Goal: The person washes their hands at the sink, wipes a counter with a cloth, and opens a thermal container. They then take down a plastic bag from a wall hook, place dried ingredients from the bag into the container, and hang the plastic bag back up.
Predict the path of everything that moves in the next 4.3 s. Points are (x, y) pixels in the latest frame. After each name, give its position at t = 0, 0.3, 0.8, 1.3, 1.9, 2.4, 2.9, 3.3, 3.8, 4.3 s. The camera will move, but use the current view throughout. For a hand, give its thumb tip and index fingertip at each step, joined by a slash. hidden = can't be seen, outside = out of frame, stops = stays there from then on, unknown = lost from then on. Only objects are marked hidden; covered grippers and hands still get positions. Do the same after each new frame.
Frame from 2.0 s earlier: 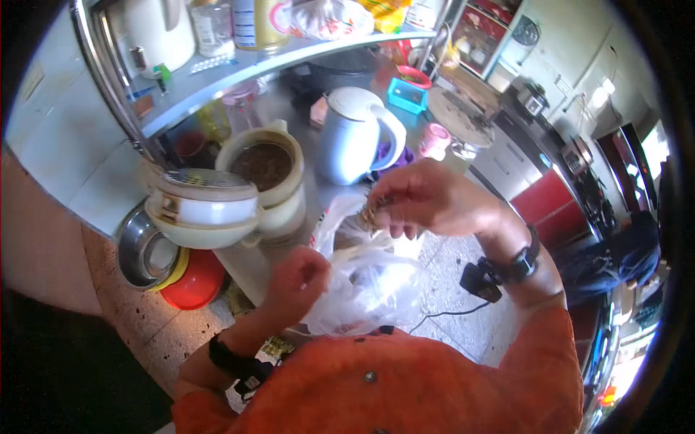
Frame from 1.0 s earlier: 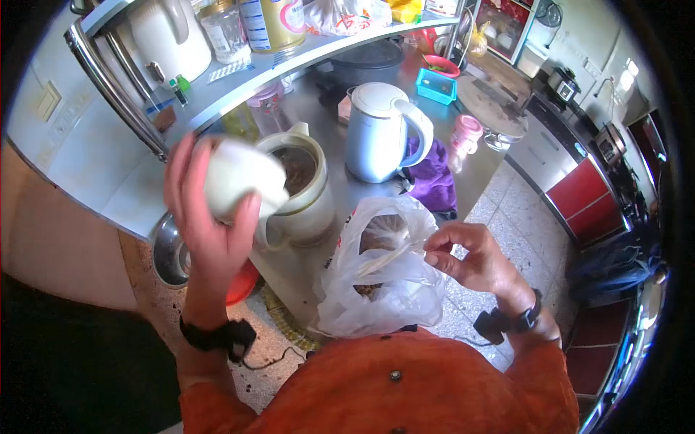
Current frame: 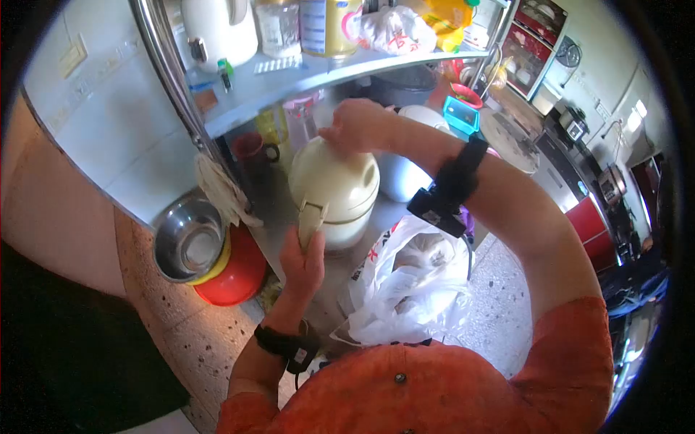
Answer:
cream thermal jug with hinged lid: (335, 195) (335, 193) (326, 187) (332, 190) (330, 181) stops
thin translucent bag of dried ingredients: (407, 304) (407, 304) (407, 304) (407, 304) (407, 304) (414, 323) (439, 322) (412, 300) (426, 291) (448, 286)
left hand: (320, 233)/(312, 233) (323, 233)/(312, 233) (324, 232)/(312, 231) (324, 228)/(314, 233) (303, 232)/(287, 211) (428, 322)/(430, 304) (428, 320)/(439, 287) (421, 303)/(424, 282) (412, 299)/(407, 288) (398, 295)/(409, 288)
right hand: (323, 137)/(346, 139) (325, 139)/(341, 142) (320, 189)/(329, 135) (346, 171)/(349, 120) (447, 248)/(438, 195) (419, 321)/(432, 281) (469, 332)/(464, 303) (447, 309)/(442, 289) (442, 302)/(443, 289) (473, 219)/(476, 219)

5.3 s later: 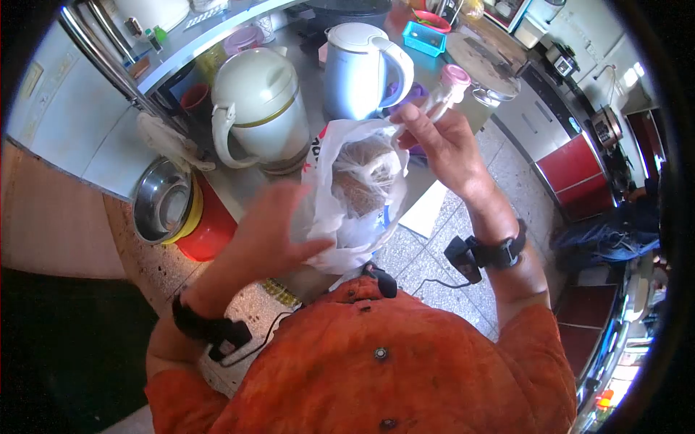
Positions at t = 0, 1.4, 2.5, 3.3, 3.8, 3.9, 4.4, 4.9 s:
white printed plastic bag: (356, 193) (495, 334) (571, 289) (587, 299) (595, 247) (596, 227) (587, 173) (579, 130)
left hand: (324, 246)/(315, 202) (295, 252)/(285, 246) (475, 280)/(472, 267) (596, 261)/(592, 258) (591, 233)/(591, 235) (595, 219)/(594, 222) (588, 166)/(589, 164) (578, 126)/(579, 122)
right hand: (408, 112)/(396, 124) (536, 334)/(531, 339) (573, 281)/(570, 276) (598, 276)/(600, 269) (606, 232)/(605, 238) (607, 223)/(606, 225) (587, 162)/(583, 157) (579, 127)/(579, 127)

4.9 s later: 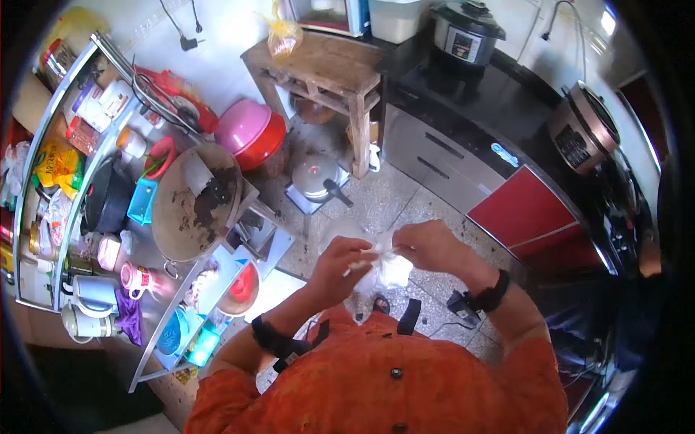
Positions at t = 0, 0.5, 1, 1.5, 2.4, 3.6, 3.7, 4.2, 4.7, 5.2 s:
white printed plastic bag: (375, 271) (356, 116) (288, 82) (259, 58) (254, 51) (179, 18) (175, 9) outside (172, 0) (162, 17)
left hand: (367, 263)/(369, 254) (317, 116)/(304, 118) (217, 72)/(219, 78) (240, 0)/outside (224, 5)/(226, 8) outside outside outside outside outside
right hand: (400, 247)/(402, 244) (362, 42)/(360, 37) outside (236, 4)/(223, 4) outside/(232, 8) (304, 78)/(308, 62) (307, 82)/(311, 67) (304, 76)/(310, 63) (301, 74)/(307, 58) (302, 72)/(299, 55)

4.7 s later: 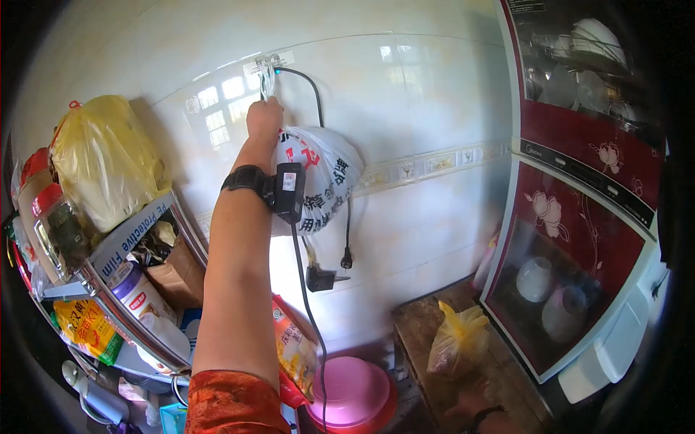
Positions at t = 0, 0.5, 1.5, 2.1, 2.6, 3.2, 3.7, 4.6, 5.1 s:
white printed plastic bag: (315, 177) (298, 192) stops
yellow plastic bag: (458, 342) (458, 342) (467, 341) (434, 397) outside outside outside outside outside
left hand: (274, 101)/(277, 112) (277, 119)/(266, 109) (458, 308)/(452, 307) (460, 348)/(453, 343) (420, 423)/(415, 415) outside outside outside outside
right hand: (444, 415)/(468, 381) (448, 412)/(462, 378) (447, 412)/(464, 379) (448, 417)/(464, 383) outside/(412, 420) outside (393, 426)/(395, 418) outside outside

